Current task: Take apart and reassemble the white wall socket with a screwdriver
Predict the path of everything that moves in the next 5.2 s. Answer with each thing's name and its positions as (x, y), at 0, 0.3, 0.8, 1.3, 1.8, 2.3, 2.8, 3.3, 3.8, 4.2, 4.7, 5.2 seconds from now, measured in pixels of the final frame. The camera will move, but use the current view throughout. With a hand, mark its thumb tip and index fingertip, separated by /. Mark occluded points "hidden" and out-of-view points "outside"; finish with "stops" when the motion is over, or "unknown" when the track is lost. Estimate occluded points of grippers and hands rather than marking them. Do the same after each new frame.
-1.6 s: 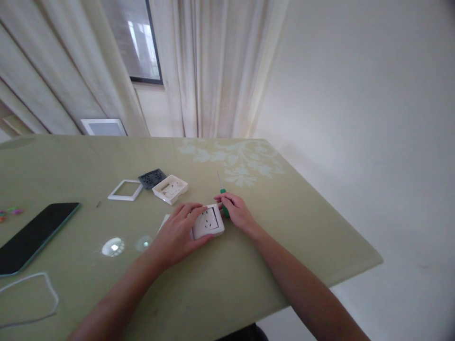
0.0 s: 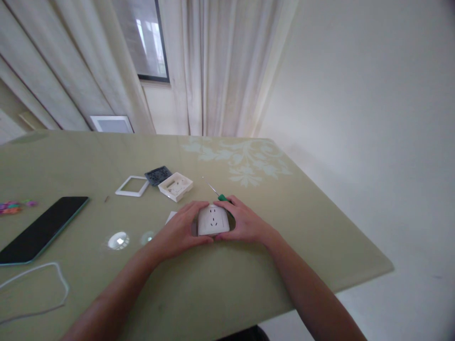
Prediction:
green-handled screwdriver: (221, 197) (260, 179) (305, 173) (252, 180) (224, 196) (224, 198) (224, 195) (229, 191) (228, 191) (224, 197) stops
white wall socket: (213, 220) (246, 188) (282, 181) stops
white plastic back box: (176, 186) (176, 186) (176, 186) (211, 207) (211, 214) (210, 215) (212, 224) (214, 220) (211, 217) (209, 220) stops
dark grey switch module: (158, 175) (158, 175) (158, 175) (158, 175) (158, 175) (178, 195) (206, 213) (211, 211) (209, 210) (207, 214) (208, 218) (208, 218)
white rocker plate: hidden (178, 225) (154, 224) (129, 224) stops
left hand: (211, 237)/(209, 207) (189, 226)/(189, 215) (158, 199)/(161, 191) (195, 213)/(204, 208) (163, 196)/(168, 191) (172, 191)/(169, 189) (194, 198)/(190, 195) (206, 218)/(215, 203) (211, 223)/(204, 190) (212, 223)/(205, 199) (213, 228)/(209, 205) (169, 192)/(168, 187)
right hand: (216, 242)/(214, 203) (245, 198)/(252, 182) (280, 180)/(293, 173) (241, 189)/(239, 183) (218, 213)/(215, 202) (217, 214)/(214, 204) (209, 231)/(213, 201) (213, 228)/(217, 194) (215, 232)/(217, 193) (214, 225)/(213, 202) (216, 233)/(214, 204) (216, 237)/(215, 200)

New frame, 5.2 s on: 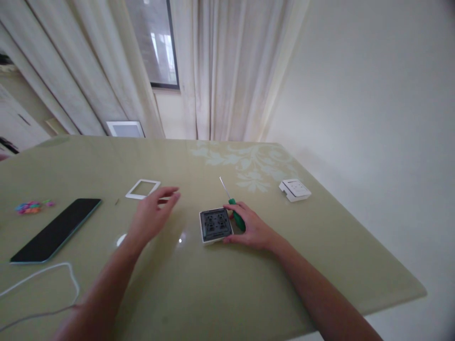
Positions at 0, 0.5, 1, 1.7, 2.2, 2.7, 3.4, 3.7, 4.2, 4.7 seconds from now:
green-handled screwdriver: (232, 203) (232, 203) (231, 202) (232, 203) (231, 202) (229, 203) (229, 204) (229, 203) (237, 196) (213, 188)
small metal screw: (117, 201) (159, 206) (209, 213) (207, 224) (207, 222) (207, 225) (206, 223) (206, 224) hidden hidden
left hand: (177, 197)/(176, 192) (126, 202)/(129, 206) (208, 212)/(210, 213) (208, 223)/(206, 226) (206, 219)/(205, 224) (206, 224)/(203, 227) (207, 222)/(205, 227) (208, 222)/(205, 221) (214, 238)/(212, 211) (212, 238)/(213, 210)
right hand: (223, 245)/(223, 207) (223, 244)/(223, 207) (223, 245)/(222, 207) (223, 246)/(222, 207) (220, 247)/(221, 204) (219, 247)/(220, 208) (218, 247)/(219, 208) (219, 248)/(220, 207) (239, 210)/(230, 191) (210, 190)/(210, 176)

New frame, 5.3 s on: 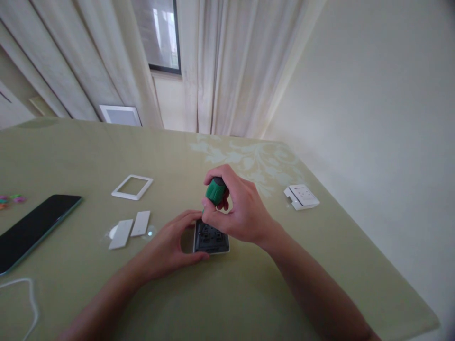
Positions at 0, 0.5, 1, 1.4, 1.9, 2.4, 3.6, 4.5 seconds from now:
green-handled screwdriver: (213, 197) (207, 209) (209, 212) (205, 208) (202, 210) (203, 215) (202, 211) (198, 216)
right hand: (206, 202)/(206, 187) (206, 208)/(185, 190) (199, 211)/(193, 188) (203, 206)/(192, 185) (200, 213)/(191, 188) (202, 211)/(187, 190) (208, 205)/(185, 187) (202, 215)/(185, 192)

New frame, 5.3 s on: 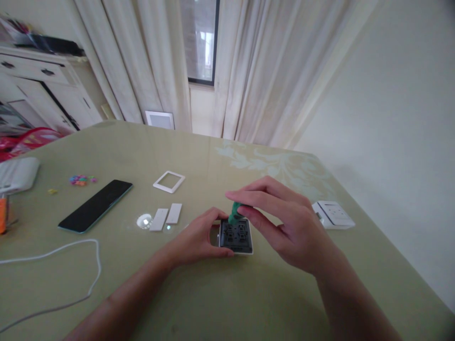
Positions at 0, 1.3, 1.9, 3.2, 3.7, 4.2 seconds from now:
green-handled screwdriver: (235, 212) (240, 206) (270, 183) (256, 210) (257, 211) (251, 214)
white square cover frame: (169, 182) (169, 182) (169, 182) (183, 194) stops
left hand: (233, 255)/(231, 222) (232, 252)/(230, 223) (227, 232)/(223, 211) (180, 197)/(181, 200) (209, 202)/(214, 198) (237, 223)/(237, 222)
right hand: (243, 209)/(228, 195) (238, 206)/(231, 187) (287, 191)/(297, 189) (266, 215)/(267, 212) (263, 217)/(266, 210) (257, 220)/(259, 211)

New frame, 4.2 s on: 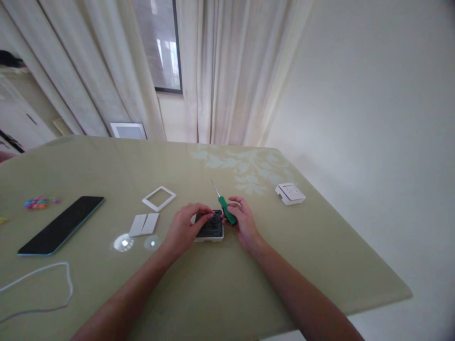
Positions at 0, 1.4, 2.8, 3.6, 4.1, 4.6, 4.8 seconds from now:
green-handled screwdriver: (223, 203) (225, 199) (222, 165) (222, 179) (219, 184) stops
white plastic back box: (210, 228) (214, 227) (206, 218) stops
dark grey switch module: (210, 224) (214, 224) (206, 215) stops
left hand: (210, 212)/(212, 212) (223, 227)/(221, 226) (216, 229)/(217, 212) (206, 228)/(204, 204) stops
right hand: (227, 206)/(230, 200) (230, 203)/(233, 199) (227, 154)/(234, 154) (214, 167)/(219, 170) (208, 172)/(215, 174) (212, 175)/(208, 178) (212, 177)/(205, 170)

